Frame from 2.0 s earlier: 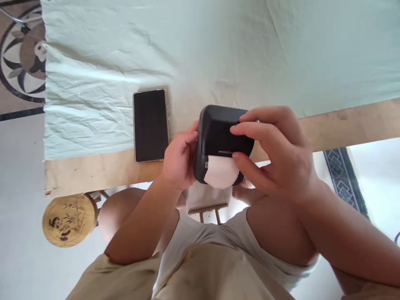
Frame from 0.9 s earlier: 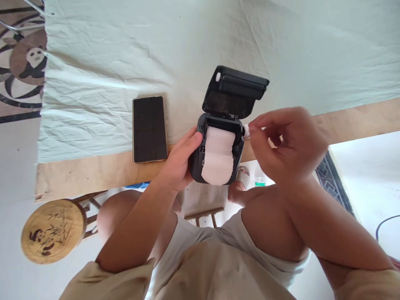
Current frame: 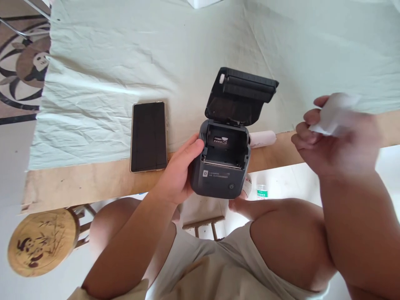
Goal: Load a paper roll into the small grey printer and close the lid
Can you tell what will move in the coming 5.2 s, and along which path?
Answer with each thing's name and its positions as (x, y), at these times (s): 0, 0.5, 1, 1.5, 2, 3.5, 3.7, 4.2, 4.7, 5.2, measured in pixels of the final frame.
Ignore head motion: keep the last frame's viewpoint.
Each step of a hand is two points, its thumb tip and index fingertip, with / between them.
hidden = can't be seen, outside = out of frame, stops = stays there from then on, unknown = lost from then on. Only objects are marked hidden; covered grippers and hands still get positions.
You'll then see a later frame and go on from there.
thick white paper roll with narrow core: (334, 114) (302, 117) (308, 117) stops
thin white paper roll with wide black core: (262, 138) (262, 138) (261, 138) (274, 136) (286, 133) (223, 150) (221, 159) (222, 160) (228, 165) (225, 195)
left hand: (198, 139)/(211, 142) (201, 139)/(218, 138) (199, 140)/(209, 143) (201, 139)/(215, 140) (201, 140)/(213, 143) (206, 141)/(219, 139) (205, 146)/(215, 134) (219, 164)/(214, 132) (225, 169)/(216, 131) (222, 155)/(219, 143)
right hand: (334, 112)/(312, 107) (287, 128)/(305, 107) (259, 146)/(252, 133) (272, 134)/(270, 118) (286, 141)/(285, 121) (238, 153)/(245, 153) (232, 175)/(239, 173) (226, 184)/(236, 170) (272, 145)/(299, 91) (236, 175)/(237, 127)

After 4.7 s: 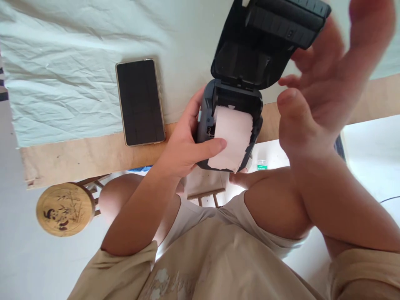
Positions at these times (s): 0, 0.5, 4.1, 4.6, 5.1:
thin white paper roll with wide black core: (233, 127) (228, 160) (265, 105) stops
left hand: (229, 136)/(219, 90) (226, 117)/(222, 105) (213, 100)/(227, 110) (199, 99)/(227, 110) (214, 102)/(226, 110)
right hand: (290, 100)/(350, 2) (242, 141)/(245, 82) unknown

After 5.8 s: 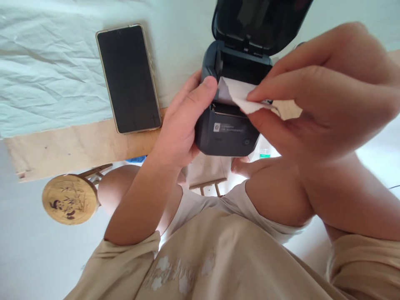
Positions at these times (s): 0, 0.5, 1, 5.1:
thick white paper roll with narrow core: (238, 92) (240, 101) (232, 141) (336, 56)
left hand: (214, 72)/(227, 83) (233, 114)/(225, 61) (233, 103)/(223, 61) (211, 73)/(233, 78)

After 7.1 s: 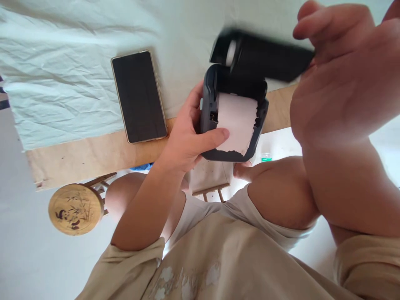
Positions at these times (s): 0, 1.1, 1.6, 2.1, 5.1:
thick white paper roll with narrow core: (316, 72) (316, 72) (316, 72) (316, 72) (246, 87)
thin white paper roll with wide black core: (238, 114) (232, 138) (235, 126) (239, 113) hidden
left hand: (233, 126)/(219, 81) (195, 90)/(223, 92) unknown
right hand: (351, 34)/outside (250, 114)/(245, 62) (267, 100)/(279, 46) (268, 94)/(257, 85) (240, 106)/(257, 98)

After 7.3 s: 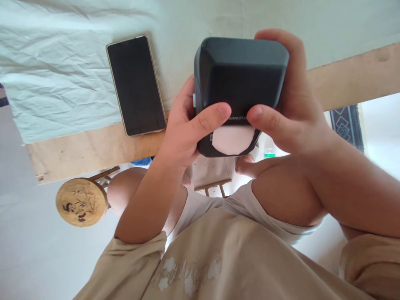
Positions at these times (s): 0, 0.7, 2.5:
small grey printer: (238, 95) (227, 82) (215, 91)
thick white paper roll with narrow core: (233, 139) (221, 130) (220, 130)
left hand: (233, 92)/(225, 81) (194, 66)/(218, 68) (177, 73)/(205, 72)
right hand: (244, 120)/(254, 42) (305, 73)/(275, 26) (297, 77)/(295, 31)

